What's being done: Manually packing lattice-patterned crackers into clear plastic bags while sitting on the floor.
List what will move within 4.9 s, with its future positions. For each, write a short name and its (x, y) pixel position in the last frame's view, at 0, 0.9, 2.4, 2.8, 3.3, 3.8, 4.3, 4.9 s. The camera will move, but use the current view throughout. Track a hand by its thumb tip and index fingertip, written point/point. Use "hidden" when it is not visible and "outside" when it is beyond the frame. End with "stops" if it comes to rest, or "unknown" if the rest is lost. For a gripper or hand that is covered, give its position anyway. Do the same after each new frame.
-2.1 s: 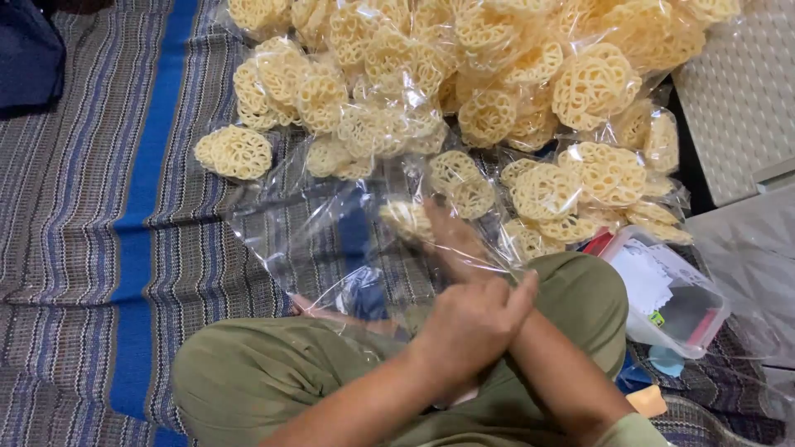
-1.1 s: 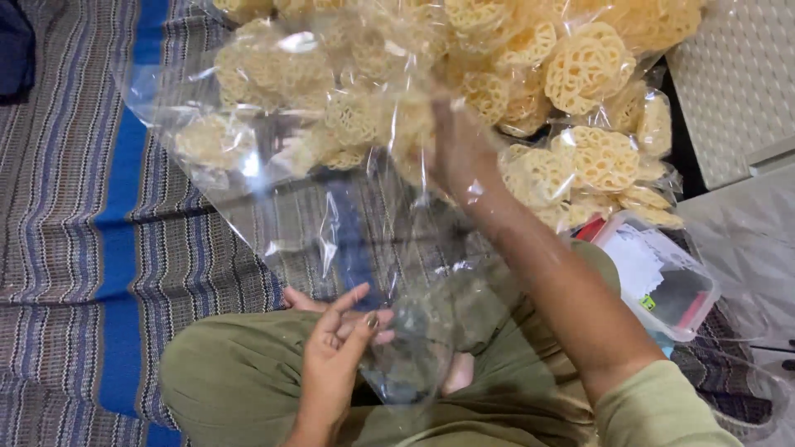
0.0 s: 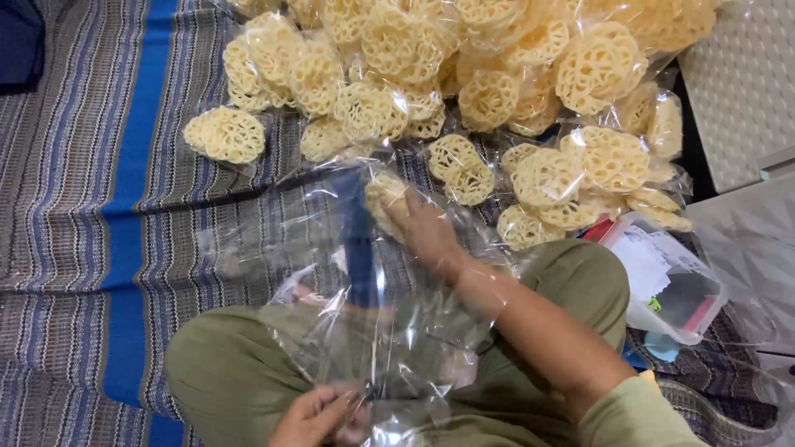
large clear plastic bag: (360, 286) (387, 265) (399, 297) (378, 297) (368, 288) (367, 287) (376, 291) (374, 285)
wrapped lattice cracker packet: (386, 202) (384, 176) (400, 185) (402, 186) (406, 193) (407, 175) (415, 188) (415, 188)
left hand: (348, 406)/(362, 391) (572, 315)/(560, 305) (376, 414)/(391, 378) (302, 332)/(301, 311) (295, 330)/(279, 295) (295, 314)/(274, 278) (300, 321)/(273, 282) (260, 272)/(240, 252)
right hand: (399, 220)/(377, 199) (385, 195)/(376, 178) (406, 235)/(385, 200) (393, 241)/(369, 206) (392, 239)/(362, 214) (384, 234)/(396, 196) (446, 284)/(406, 250) (526, 262)/(519, 243)

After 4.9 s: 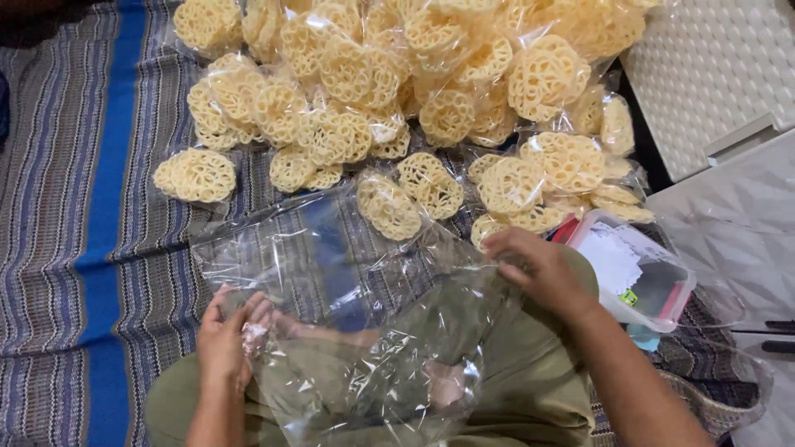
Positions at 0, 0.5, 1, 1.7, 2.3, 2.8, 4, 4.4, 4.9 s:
wrapped lattice cracker packet: (512, 189) (512, 189) (512, 189) (512, 189) (511, 181) (468, 283) (608, 306) (528, 397) (424, 294)
left hand: (244, 307)/(223, 288) (244, 307)/(222, 286) (240, 309)/(220, 291) (227, 314)/(205, 296) (237, 317)/(202, 285) (453, 369)/(413, 278) (435, 423)/(459, 380) (413, 356)/(422, 311) (449, 371)/(451, 320)
right hand: (502, 270)/(493, 253) (522, 267)/(512, 243) (499, 191)/(492, 180) (439, 188)/(451, 146) (528, 187)/(545, 182) (503, 293)/(513, 232) (666, 332)/(660, 274) (602, 399)/(552, 376) (454, 326)/(445, 275)

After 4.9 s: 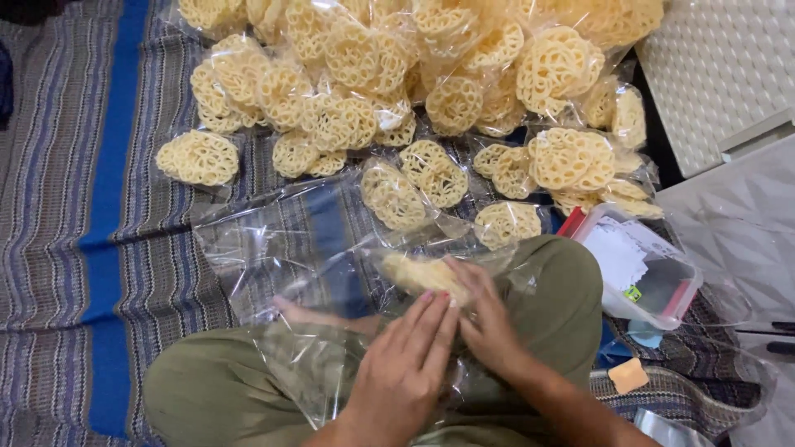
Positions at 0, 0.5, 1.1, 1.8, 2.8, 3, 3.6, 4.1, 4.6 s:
large clear plastic bag: (342, 286) (348, 282) (361, 294) (356, 289) (363, 287) (361, 283) (370, 286) (344, 272) (344, 272)
wrapped lattice cracker packet: (425, 277) (373, 221) (376, 216) (368, 187) (381, 206) stops
wrapped lattice cracker packet: (571, 160) (571, 160) (571, 160) (571, 160) (571, 160) (571, 160) (567, 152) (556, 147) (417, 308)
left hand: (447, 353)/(451, 302) (484, 372)/(494, 337) (271, 304)/(215, 295) (287, 326)/(265, 284) (281, 322)/(276, 290) (280, 321)/(270, 285) (262, 319)/(228, 290) (289, 334)/(261, 293) (379, 354)/(355, 302)
right hand: (455, 311)/(447, 260) (389, 234)/(411, 203) (397, 232)/(393, 211) (391, 214)/(366, 189) (446, 314)/(449, 261) (524, 339)/(499, 300) (571, 181)/(568, 132) (558, 181)/(577, 151) (456, 371)/(454, 346)

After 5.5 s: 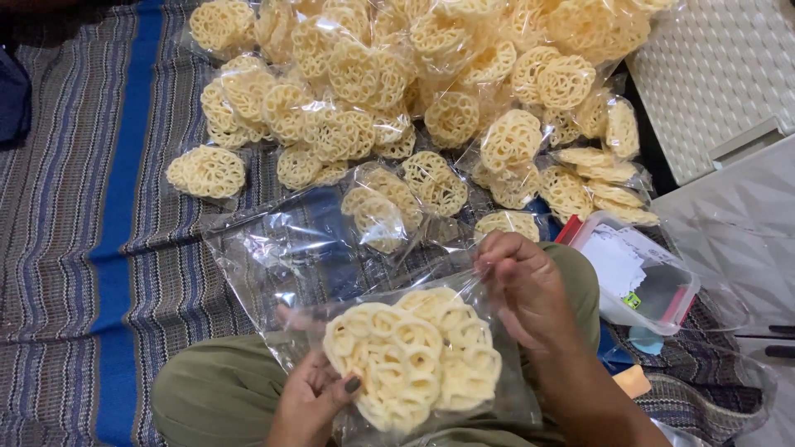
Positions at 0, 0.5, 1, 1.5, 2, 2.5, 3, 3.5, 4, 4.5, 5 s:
wrapped lattice cracker packet: (412, 356) (423, 369) (381, 312) (365, 308) (374, 314) (426, 376) (470, 407) (457, 368) (441, 361) (434, 373) (495, 392)
left hand: (356, 386)/(356, 339) (357, 377)/(367, 348) (330, 358)/(327, 322) (324, 363)/(309, 326) (326, 359)/(327, 326) (361, 389)/(351, 335) (445, 432)/(431, 361) (397, 395)/(405, 332) (352, 331)/(389, 311) (348, 322)/(383, 301) (439, 337)/(443, 296)
right hand: (506, 266)/(491, 266) (513, 284)/(483, 274) (533, 236)/(512, 231) (485, 310)/(495, 268) (504, 378)/(483, 291) (579, 278)/(559, 268) (442, 371)/(421, 343) (455, 283)/(453, 288) (469, 275)/(463, 275) (487, 297)/(482, 302) (542, 397)/(501, 303)

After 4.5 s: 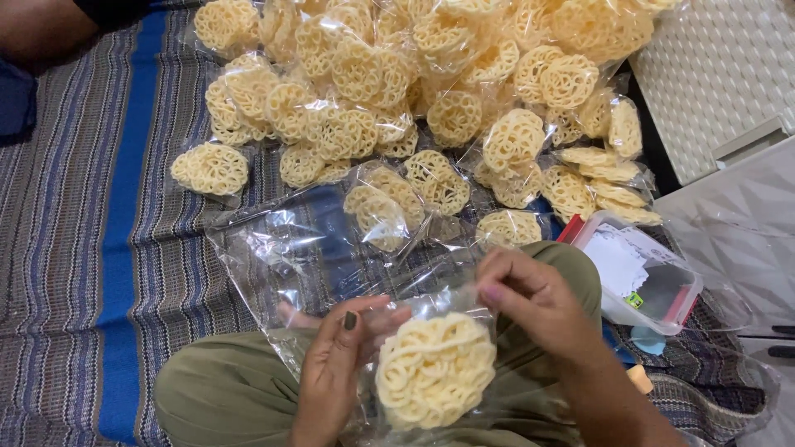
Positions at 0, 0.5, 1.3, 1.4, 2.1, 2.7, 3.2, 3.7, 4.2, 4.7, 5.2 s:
large clear plastic bag: (348, 273) (348, 273) (361, 288) (360, 288) (345, 291) (343, 289) (358, 305) (365, 310) (362, 304) stops
wrapped lattice cracker packet: (435, 369) (496, 388) (538, 348) (532, 346) (441, 295) (362, 210) (351, 219) (361, 213) (366, 208) (373, 225) (373, 225)
left hand: (350, 318)/(385, 297) (440, 333)/(444, 293) (429, 361)/(431, 309) (412, 343)/(424, 299) (428, 338)/(436, 290) (471, 361)/(478, 319) (251, 304)/(216, 304) (270, 311)/(247, 292) (262, 315)/(240, 292) (265, 309)/(233, 289) (262, 308)/(221, 292)
right hand: (488, 294)/(483, 299) (543, 394)/(502, 300) (581, 383)/(597, 326) (577, 379)/(588, 334) (471, 330)/(481, 293) (369, 238)/(370, 250) (373, 247)/(369, 204) (378, 245)/(333, 224) (368, 261)/(332, 244) (410, 342)/(398, 310) (524, 199)/(523, 199)

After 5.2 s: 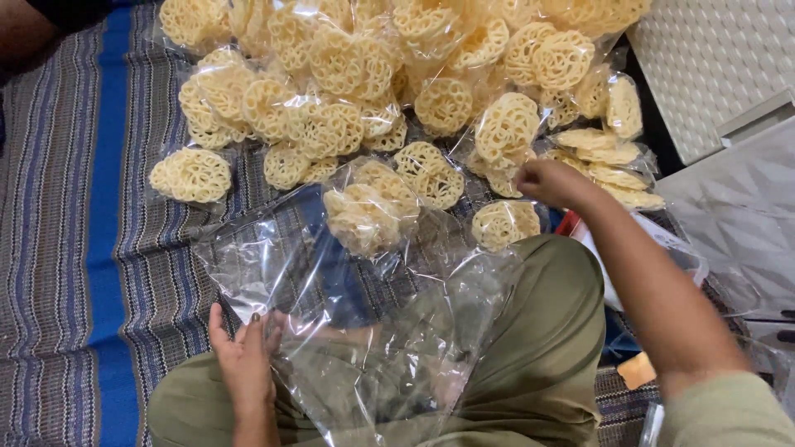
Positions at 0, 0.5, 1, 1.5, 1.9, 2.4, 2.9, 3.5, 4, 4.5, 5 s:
large clear plastic bag: (360, 317) (365, 314) (328, 384) stops
wrapped lattice cracker packet: (507, 128) (504, 132) (453, 239) (429, 417) (457, 426) (467, 443) outside outside (456, 439) (412, 384) (360, 316)
left hand: (256, 323)/(212, 309) (258, 332)/(209, 308) (305, 372)/(309, 289) (425, 425)/(397, 343) (459, 437)/(422, 351) (472, 432)/(434, 354) (467, 435)/(424, 352) outside/(445, 380) (428, 444)/(438, 354) (392, 378)/(404, 333) (361, 341)/(349, 293)
right hand: (521, 191)/(520, 191) (509, 163)/(516, 174) (497, 306)/(484, 286) (543, 352)/(479, 276) (529, 298)/(489, 292) (451, 361)/(437, 338) (406, 340)/(428, 332) (424, 302)/(397, 311) (386, 304)/(382, 319) (496, 283)/(442, 249) (517, 369)/(447, 255)

